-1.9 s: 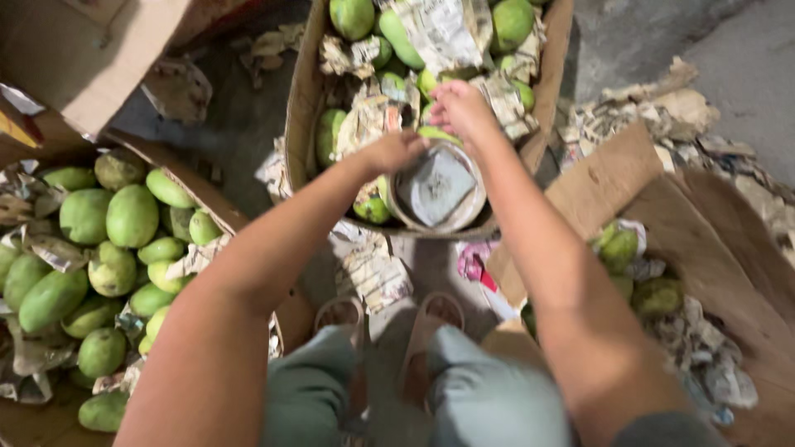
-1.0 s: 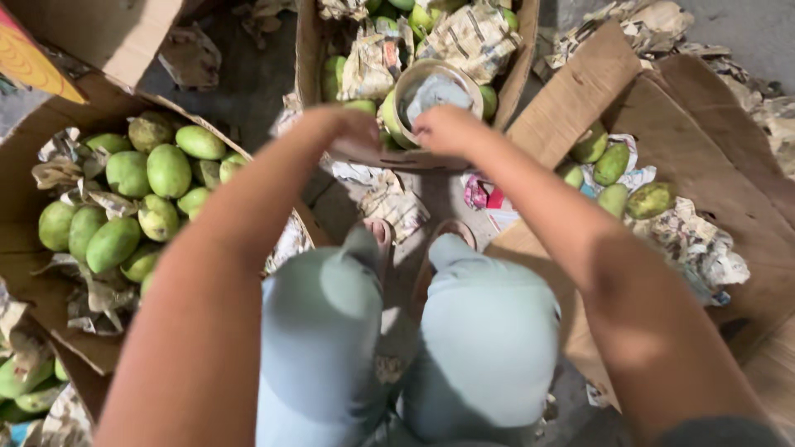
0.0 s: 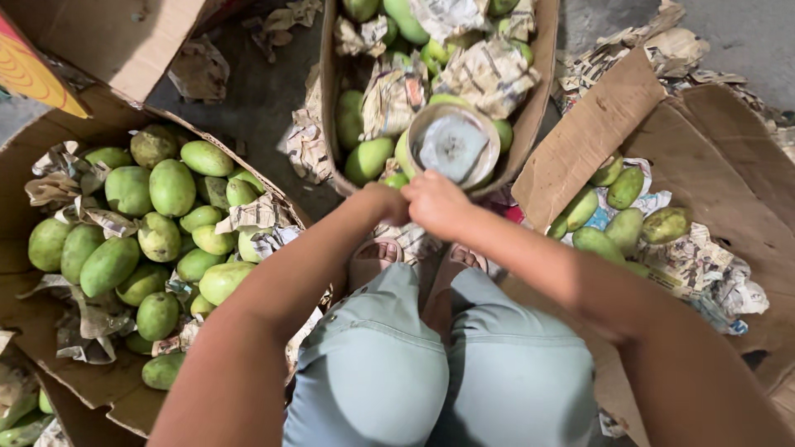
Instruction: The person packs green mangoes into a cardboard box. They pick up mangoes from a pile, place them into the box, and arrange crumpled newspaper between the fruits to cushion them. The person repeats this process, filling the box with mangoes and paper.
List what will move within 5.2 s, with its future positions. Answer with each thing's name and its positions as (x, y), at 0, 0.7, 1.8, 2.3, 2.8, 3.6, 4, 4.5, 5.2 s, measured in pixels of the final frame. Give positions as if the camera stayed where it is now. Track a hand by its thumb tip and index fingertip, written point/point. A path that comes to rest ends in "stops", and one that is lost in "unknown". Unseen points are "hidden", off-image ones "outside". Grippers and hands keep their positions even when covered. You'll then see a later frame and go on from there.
round plastic bowl: (452, 145) (452, 154) (394, 98) (394, 98) (394, 98) (394, 98) (394, 98) (394, 98) (385, 101)
green mango: hidden hidden (449, 133) (465, 92) (410, 99) (604, 141) (698, 290) (665, 319) (665, 319)
pale green mango: hidden hidden (427, 163) (427, 163) (427, 163) (427, 163) (427, 163) (427, 163) (412, 153)
left hand: (411, 219)/(410, 211) (416, 227)/(403, 205) (422, 228)/(432, 184) (423, 230)/(434, 187) (425, 229)/(436, 186) (514, 182)/(521, 175) (654, 282)/(669, 280) (437, 147)/(447, 146) (366, 128)/(350, 122)
right hand: (417, 217)/(422, 214) (469, 114)/(466, 123) (450, 156)/(458, 110) (491, 65)/(455, 79) (417, 117)/(401, 79) (637, 163)/(612, 143) (705, 299)/(691, 267) (517, 121)/(507, 106) (403, 181)/(422, 134)

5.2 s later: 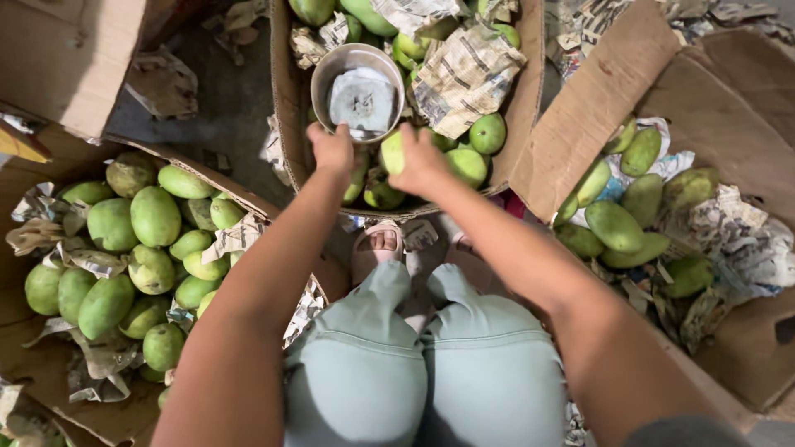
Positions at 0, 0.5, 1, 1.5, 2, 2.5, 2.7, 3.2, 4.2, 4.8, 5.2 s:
round plastic bowl: (358, 94) (402, 106) (402, 119) (393, 119) (399, 120) (399, 120) (399, 120) (396, 115) (420, 117) (395, 105) (395, 105)
pale green mango: (396, 151) (495, 83) (440, 107) (422, 114) (680, 211) (657, 295) stops
plump green mango: (463, 166) (463, 166) (463, 166) (463, 166) (463, 166) (463, 166) (463, 166) (438, 179) (463, 87) (701, 236) (692, 226)
left hand: (344, 127)/(326, 123) (370, 140)/(367, 123) (377, 150)/(355, 128) (364, 147)/(349, 125) (612, 207)/(630, 184) (494, 106)/(490, 97) (344, 110)/(341, 91) (368, 141)/(361, 122) (390, 115)/(375, 81) (683, 270)/(693, 264) (434, 91)/(448, 76)
right hand: (392, 181)/(404, 125) (535, 65)/(488, 66) (437, 121)/(436, 77) (412, 126)/(419, 83) (690, 231)/(671, 199) (569, 151)/(567, 137) (461, 154)/(436, 149) (469, 190)/(435, 158) (455, 93)/(499, 59) (690, 235)/(668, 222) (528, 71)/(533, 36)

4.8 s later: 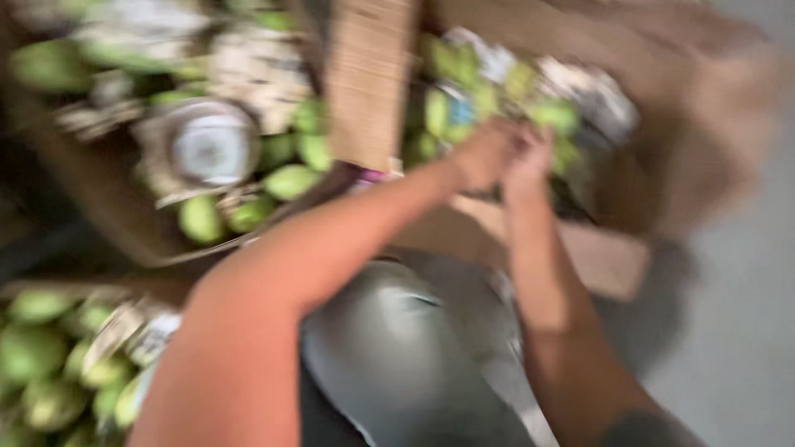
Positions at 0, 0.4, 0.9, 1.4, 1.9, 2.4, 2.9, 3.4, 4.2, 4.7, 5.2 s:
round plastic bowl: (205, 147) (205, 147) (205, 147) (205, 147) (205, 147) (205, 147) (208, 149) (211, 142) (208, 123) (208, 123) (224, 137)
deep green mango: hidden hidden hidden hidden hidden hidden (255, 99) (135, 105) (445, 62) (491, 160) hidden
crumpled beige newspaper: (257, 75) (257, 75) (256, 91) (433, 22) (473, 92) (500, 141) (500, 141) (500, 141) (500, 141) (500, 141) hidden
crumpled white newspaper: (143, 31) (143, 31) (148, 18) (391, 15) hidden hidden hidden hidden hidden hidden hidden
left hand: (522, 156)/(530, 146) (232, 110)/(238, 92) (208, 62)/(219, 48) (406, 27)/(407, 8) (441, 97)/(440, 74) (214, 148)/(213, 140) (188, 157)/(164, 138) (187, 160)/(184, 158) (369, 87)/(376, 76) (289, 132)/(287, 134) (175, 136)/(154, 130)
right hand: (547, 122)/(524, 120) (298, 55)/(279, 25) (264, 54)/(263, 54) (432, 1)/outside (497, 100)/(507, 84) (302, 117)/(305, 105) (294, 102)/(300, 78) (193, 124)/(193, 72) (482, 77)/(461, 70) (355, 83)/(345, 74) (231, 52)/(203, 40)

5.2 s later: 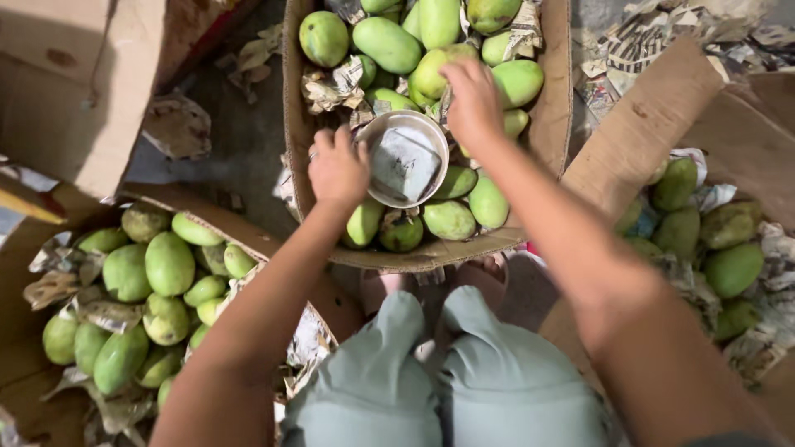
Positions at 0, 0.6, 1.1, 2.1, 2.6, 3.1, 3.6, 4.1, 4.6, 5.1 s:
round plastic bowl: (401, 159) (401, 160) (401, 160) (401, 160) (401, 160) (383, 165) (393, 150) (399, 156) (448, 189) (404, 163)
blemished yellow-green mango: (439, 72) (441, 86) (407, 125) (708, 269) (781, 296) stops
oval green mango: (517, 83) (517, 83) (517, 83) (517, 83) (517, 83) (466, 117) (415, 127) (461, 135) (709, 310) (726, 348)
left hand: (364, 144)/(347, 129) (353, 181)/(355, 166) (351, 192)/(349, 155) (637, 263)/(669, 251) (636, 261)/(675, 252) (377, 158)/(388, 139) (348, 168)/(343, 148) (366, 155)/(351, 114) (732, 353)/(750, 343) (429, 167)/(444, 147)
right hand: (462, 93)/(445, 73) (444, 118)/(454, 57) (410, 150)/(408, 95) (740, 295)/(714, 259) (716, 226)/(723, 211) (475, 111)/(451, 100) (411, 149)/(420, 92) (461, 157)/(508, 112) (720, 306)/(713, 277) (509, 137)/(503, 117)

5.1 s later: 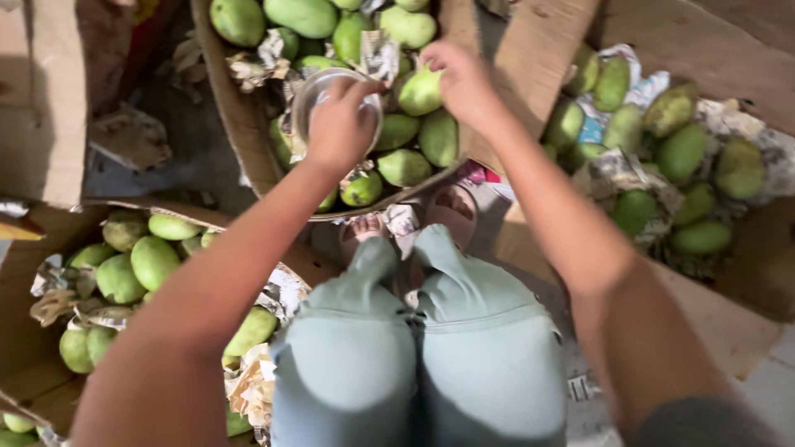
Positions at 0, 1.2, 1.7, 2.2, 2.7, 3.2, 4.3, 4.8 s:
round plastic bowl: (335, 112) (438, 89) (432, 106) (420, 86) (423, 79) (423, 79) (417, 95) (426, 86)
long yellowish mango: (422, 91) (442, 65) (430, 87) (484, 49) (689, 225) (682, 260) stops
light green mango: (321, 179) (321, 179) (321, 179) (321, 179) (321, 179) (321, 179) (405, 49) (423, 57)
left hand: (366, 115)/(375, 92) (399, 88)/(391, 73) (394, 92)/(393, 84) (396, 49)/(375, 25) (667, 217)/(682, 216) (312, 111)/(309, 110) (361, 77)/(390, 73) (384, 85)/(388, 80)
right hand: (440, 75)/(428, 55) (453, 87)/(437, 43) (442, 96)/(418, 74) (488, 61)/(515, 27) (699, 203)/(689, 185) (375, 126)/(363, 123) (401, 69)/(422, 37) (417, 92)/(438, 35)

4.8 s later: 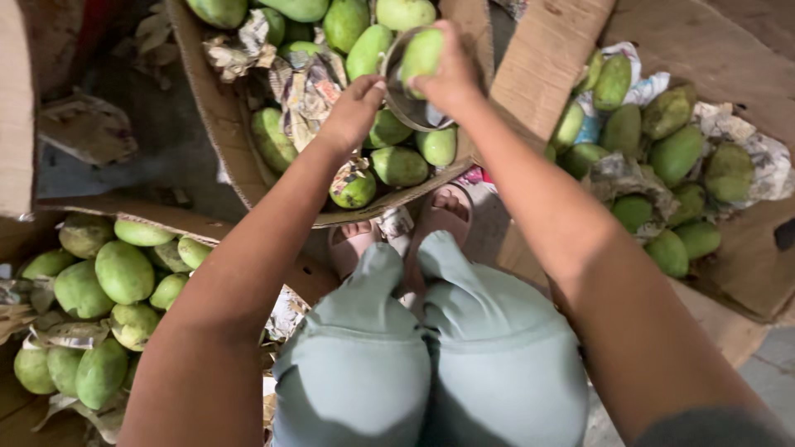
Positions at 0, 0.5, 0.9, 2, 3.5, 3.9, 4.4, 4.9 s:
light green mango: (424, 58) (634, 109) hidden hidden hidden hidden hidden hidden
crumpled newspaper with red print: (308, 99) (308, 99) (308, 99) (336, 101) (705, 125) (631, 114) stops
small crumpled newspaper wad: (241, 47) (241, 47) (241, 47) (273, 56) (686, 134) hidden hidden hidden
left hand: (381, 88)/(384, 80) (545, 104)/(554, 94) (442, 99)/(431, 106) (294, 103)/(285, 49) (664, 157)/(648, 94) (565, 115)/(559, 79) (319, 203)/(316, 192) (332, 194)/(325, 196)
right hand: (414, 93)/(435, 32) (585, 121)/(664, 100) (549, 116)/(549, 105) (354, 84)/(343, 82) (693, 161)/outside (632, 133)/(650, 111) (397, 166)/(374, 177) (394, 205)/(338, 192)

